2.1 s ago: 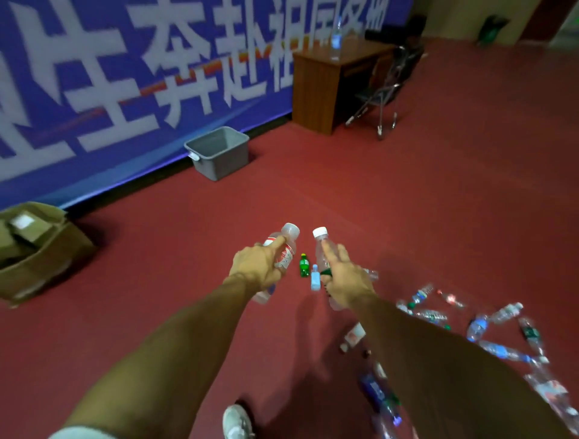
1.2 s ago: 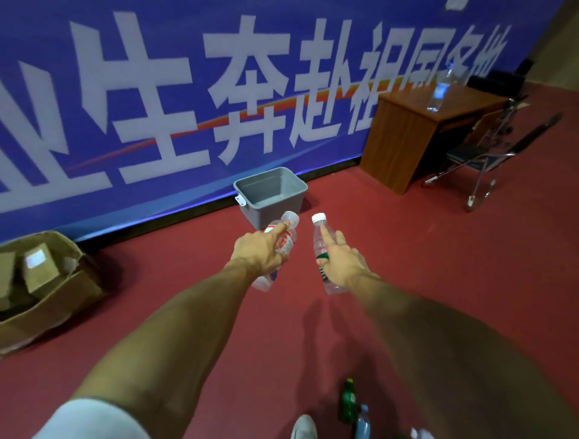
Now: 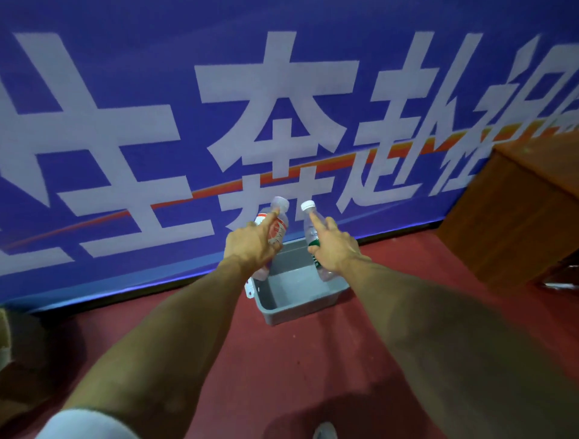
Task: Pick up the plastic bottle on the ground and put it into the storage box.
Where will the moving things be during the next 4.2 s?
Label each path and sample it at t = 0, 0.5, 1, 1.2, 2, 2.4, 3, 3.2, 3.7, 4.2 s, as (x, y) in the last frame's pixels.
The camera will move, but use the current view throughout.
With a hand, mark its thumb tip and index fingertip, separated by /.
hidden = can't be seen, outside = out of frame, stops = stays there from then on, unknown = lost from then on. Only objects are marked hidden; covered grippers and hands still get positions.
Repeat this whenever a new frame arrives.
clear bottle with red and white label: (270, 235) (275, 184) (284, 232) (284, 260) (284, 258) (284, 258) hidden hidden hidden hidden
clear bottle with dark green label: (317, 240) (311, 196) (307, 240) (303, 264) (301, 261) (301, 261) hidden hidden hidden hidden
left hand: (282, 237)/(276, 203) (285, 201)/(278, 175) (287, 242)/(282, 223) (287, 266)/(280, 249) (292, 242)/(287, 225) (324, 190)/(322, 171) (439, 241)/(456, 217) (516, 320)/(548, 297) outside unknown
right hand: (312, 243)/(313, 207) (306, 204)/(312, 178) (306, 245)/(306, 225) (301, 267)/(302, 250) (306, 248)/(310, 232) (339, 200)/(349, 183) (467, 267)/(503, 256) (554, 368)/outside unknown

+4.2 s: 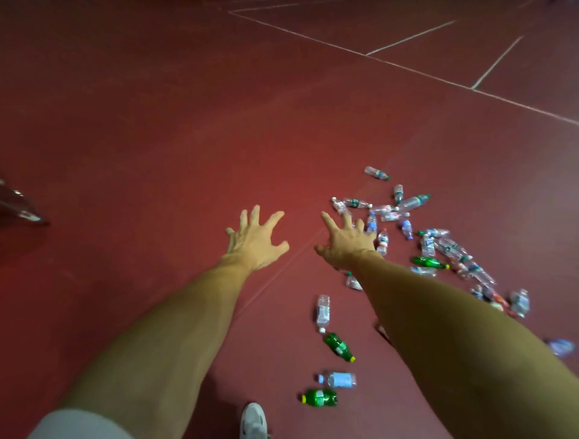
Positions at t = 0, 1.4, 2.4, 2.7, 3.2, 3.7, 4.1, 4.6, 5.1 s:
green bottle with yellow cap: (320, 397) (320, 397) (320, 397) (320, 397) (320, 397) (319, 392) (317, 389) (313, 381) (312, 378)
small bottle with light blue label and cap: (337, 379) (337, 379) (337, 379) (337, 379) (331, 372) (330, 371) (328, 365) (324, 354) (323, 347)
left hand: (286, 240)/(281, 209) (356, 282)/(340, 259) (342, 384)/(331, 363) (335, 377)/(327, 361) (335, 397)/(321, 369) (329, 395)/(318, 372) (324, 396)/(317, 373) (322, 384)/(316, 367) (320, 381)/(312, 366)
right hand: (315, 243)/(325, 208) (372, 281)/(369, 254) (340, 361)/(336, 342) (341, 359)/(338, 340) (331, 372)/(325, 349) (336, 380)/(327, 362) (335, 371)/(327, 354) (331, 359)/(325, 341) (331, 351)/(323, 337)

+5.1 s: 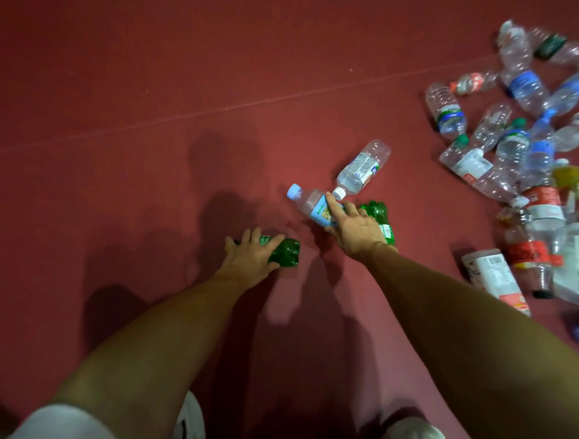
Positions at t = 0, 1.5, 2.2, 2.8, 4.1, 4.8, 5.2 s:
small bottle with light blue label and cap: (318, 207) hidden hidden hidden outside outside hidden

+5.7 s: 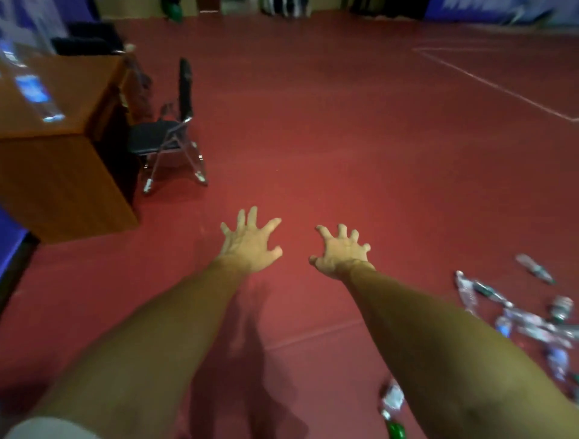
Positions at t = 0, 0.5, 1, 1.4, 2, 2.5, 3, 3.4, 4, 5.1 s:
clear bottle with white, blue and green label: (394, 397) (394, 397) (394, 397) (394, 397) (394, 397) (394, 397) (394, 397) (392, 400) (400, 392) (445, 365)
clear bottle with white label and red patch: hidden (456, 395) (456, 395) (456, 395) (456, 395) (456, 395) (456, 395) (456, 400) (435, 402) (474, 377)
left hand: (282, 246)/(281, 216) (423, 242)/(428, 215) (481, 253)/(487, 230) (507, 301)/(507, 278) (440, 372)/(445, 355) (425, 391)/(428, 375) (423, 397)/(424, 380) (409, 397)/(414, 380) (411, 398)/(415, 373) (451, 371)/(457, 347)
right hand: (311, 256)/(321, 225) (449, 264)/(464, 240) (501, 276)/(517, 253) (523, 317)/(533, 294) (449, 382)/(460, 368) (440, 399)/(453, 383) (441, 404)/(448, 386) (434, 404)/(447, 383) (425, 400)/(438, 380) (468, 377)/(481, 356)

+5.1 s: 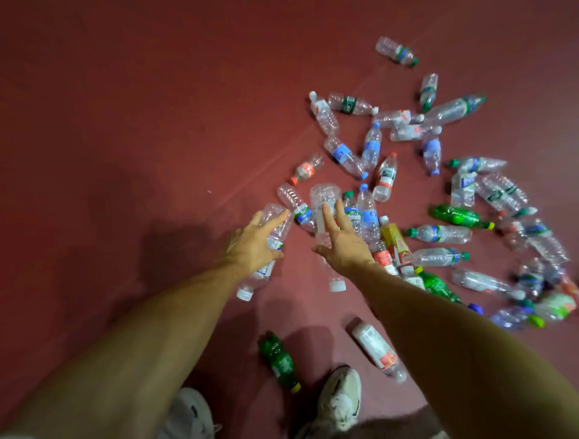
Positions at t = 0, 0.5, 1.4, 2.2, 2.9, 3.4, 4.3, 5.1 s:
clear bottle with white, blue and green label: (264, 252) outside hidden hidden hidden hidden hidden hidden
clear bottle with white label and red patch: (329, 235) (243, 5) hidden hidden hidden hidden hidden hidden
left hand: (284, 253)/(285, 206) outside unknown
right hand: (314, 245)/(326, 200) outside unknown

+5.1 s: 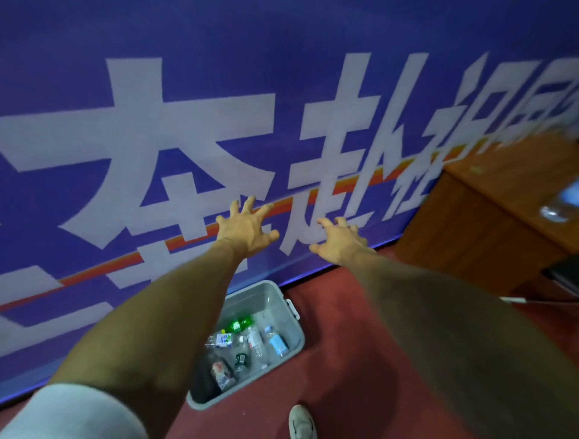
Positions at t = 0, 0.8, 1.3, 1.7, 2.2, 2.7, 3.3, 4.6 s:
left hand: (277, 232)/(271, 203) outside unknown
right hand: (312, 245)/(321, 219) outside unknown

